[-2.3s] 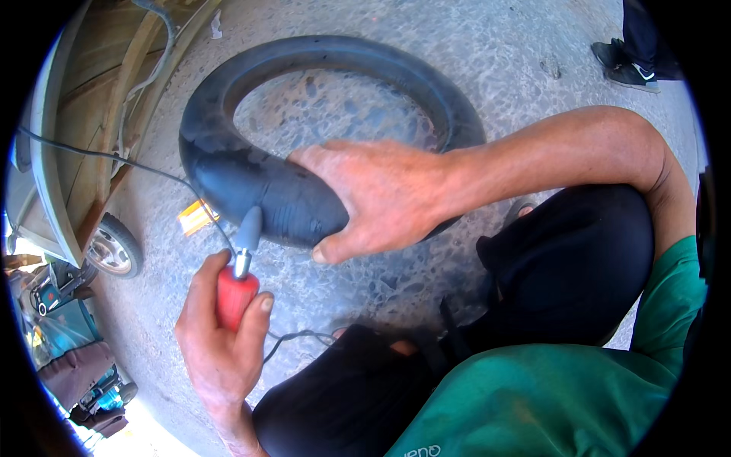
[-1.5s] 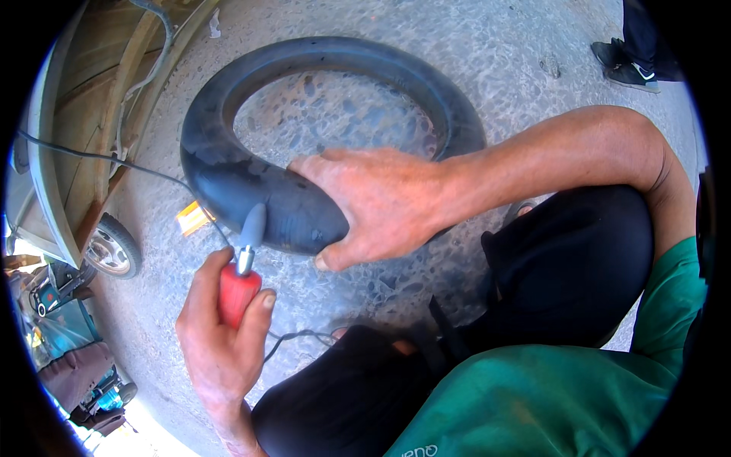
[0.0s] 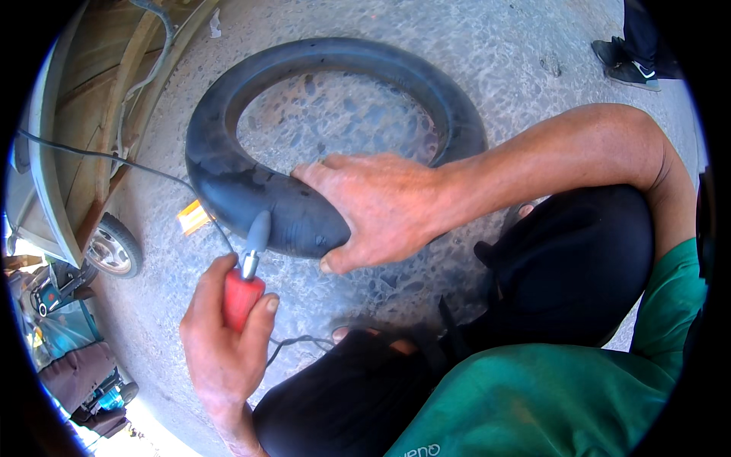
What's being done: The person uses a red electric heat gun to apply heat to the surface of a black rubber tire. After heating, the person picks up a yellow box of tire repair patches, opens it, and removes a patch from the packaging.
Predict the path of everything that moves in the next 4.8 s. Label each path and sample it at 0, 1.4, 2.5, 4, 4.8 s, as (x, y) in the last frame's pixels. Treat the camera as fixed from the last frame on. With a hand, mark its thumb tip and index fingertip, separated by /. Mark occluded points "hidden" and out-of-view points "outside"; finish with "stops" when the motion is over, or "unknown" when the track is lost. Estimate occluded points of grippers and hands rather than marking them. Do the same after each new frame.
red corded tool with gray tip: (244, 286) (244, 282) (258, 285) (229, 275) (220, 279)
black rubber inner tube: (272, 199) (274, 199) (269, 199) (258, 180) (249, 174)
left hand: (266, 302)/(234, 260) (266, 299)/(234, 258) (272, 301)/(245, 258) (255, 292)/(214, 248) (245, 294)/(205, 249)
right hand: (338, 258)/(316, 172) (339, 259)/(317, 174) (336, 256)/(316, 175) (319, 245)/(307, 157) (311, 247)/(298, 162)

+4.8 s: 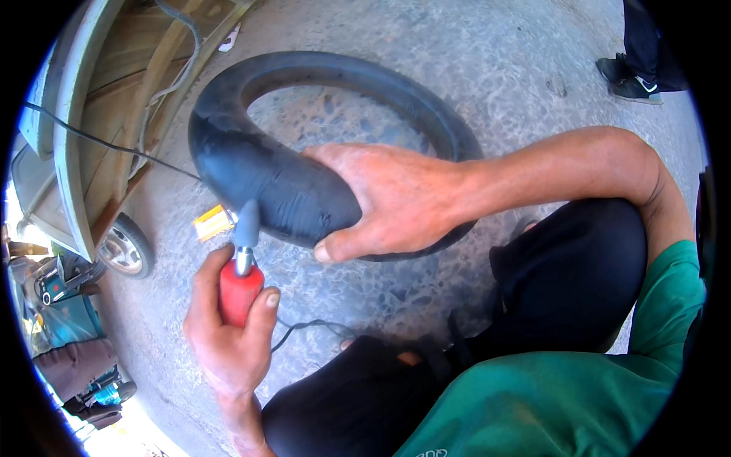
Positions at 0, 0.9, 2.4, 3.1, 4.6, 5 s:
left hand: (265, 293)/(229, 249) (252, 294)/(212, 251) (267, 295)/(230, 253) (274, 303)/(234, 257) (264, 301)/(224, 257) (266, 299)/(227, 257)

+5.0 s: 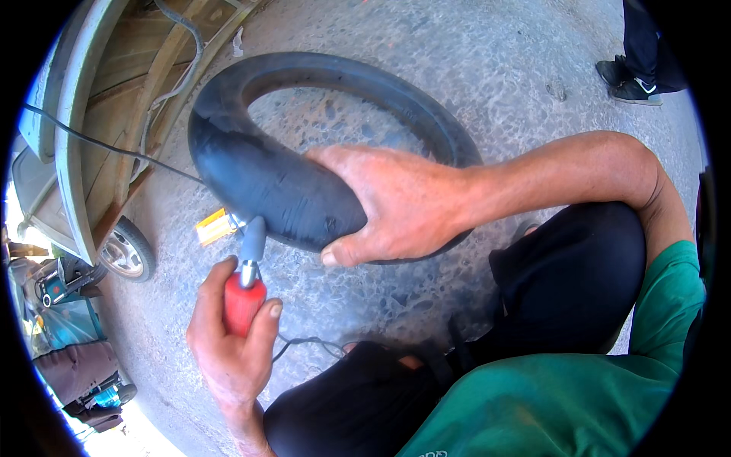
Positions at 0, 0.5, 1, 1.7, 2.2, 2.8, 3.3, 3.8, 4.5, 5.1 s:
red corded tool with gray tip: (246, 290) (249, 286) (253, 283) (252, 297) (258, 298) (265, 290) (260, 299) (274, 302) (268, 297) (262, 293)
black rubber inner tube: (279, 184) (278, 190) (280, 202) (280, 204) (282, 209) (284, 219) (286, 223) hidden hidden (288, 222)
left hand: (270, 305)/(231, 263) (273, 303)/(234, 259) (278, 300)/(239, 256) (276, 315)/(239, 272) (281, 315)/(245, 272) (286, 306)/(253, 265) (282, 318)/(249, 278) (294, 321)/(262, 281) (289, 313)/(258, 277) (282, 310)/(252, 272)
right hand: (337, 256)/(322, 176) (337, 259)/(321, 179) (342, 266)/(323, 185) (342, 267)/(324, 182) (346, 273)/(329, 188) (348, 279)/(327, 196) (348, 279)/(328, 201) unknown

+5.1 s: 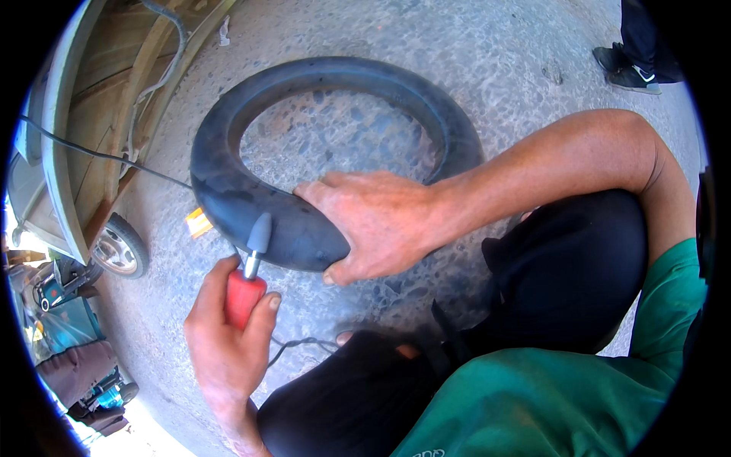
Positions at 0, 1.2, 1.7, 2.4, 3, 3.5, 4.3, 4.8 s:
black rubber inner tube: (272, 210) (262, 196) (262, 190) (258, 180) (256, 168) (254, 168) (252, 177) (255, 188)
left hand: (267, 302)/(236, 263) (264, 302)/(234, 260) (254, 296)/(222, 253) (267, 298)/(223, 253) (264, 302)/(220, 258) (266, 301)/(225, 258) (263, 299)/(226, 254) (271, 297)/(232, 252)
right hand: (339, 268)/(315, 188) (328, 259)/(312, 173) (326, 258)/(310, 169) (321, 253)/(309, 169) (316, 243)/(306, 157) (313, 243)/(306, 158) (311, 249)/(301, 169) (319, 253)/(305, 174)

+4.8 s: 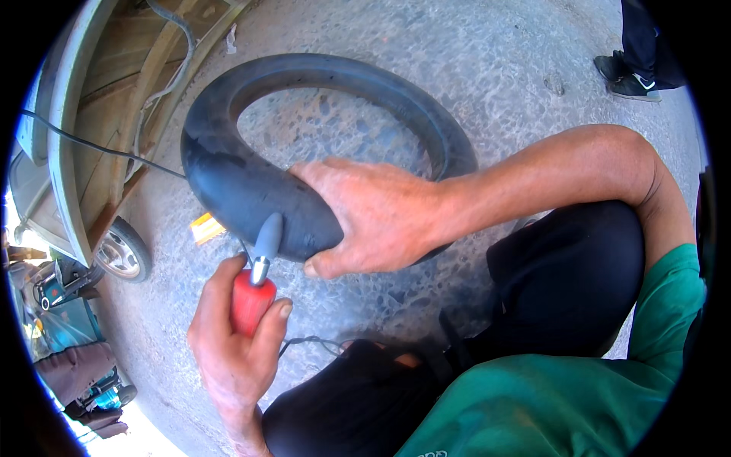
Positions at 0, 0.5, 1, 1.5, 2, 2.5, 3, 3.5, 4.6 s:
left hand: (278, 306)/(240, 261) (271, 313)/(233, 269) (271, 318)/(235, 276) (274, 315)/(236, 270) (277, 312)/(237, 268) (281, 312)/(243, 267) (272, 308)/(234, 264) (277, 309)/(240, 263) (265, 304)/(227, 260)

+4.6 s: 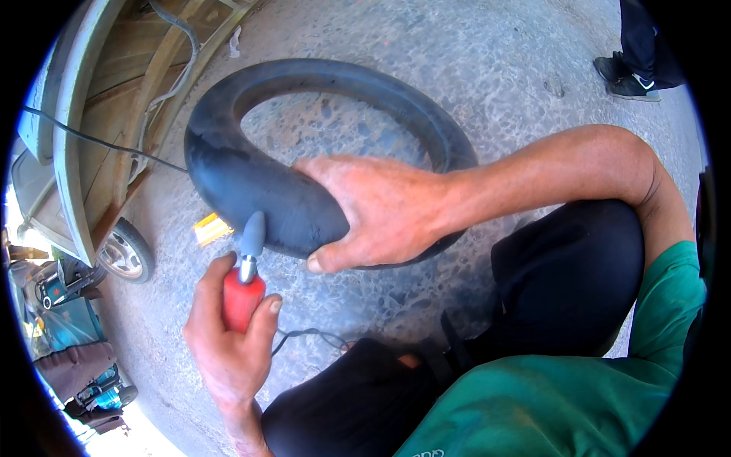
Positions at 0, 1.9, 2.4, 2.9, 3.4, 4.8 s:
red corded tool with gray tip: (244, 286) (248, 290) (248, 292) (238, 284) (228, 287) (236, 283)
black rubber inner tube: (267, 194) (264, 178) (264, 179) (267, 179) (264, 179) (269, 189)
left hand: (267, 301)/(230, 258) (270, 306)/(232, 263) (271, 308)/(233, 265) (261, 299)/(227, 259) (254, 301)/(215, 260) (258, 299)/(223, 259)
right hand: (326, 261)/(316, 186) (316, 252)/(310, 172) (317, 252)/(308, 168) (320, 253)/(312, 168) (318, 256)/(310, 174) (322, 260)/(314, 177)

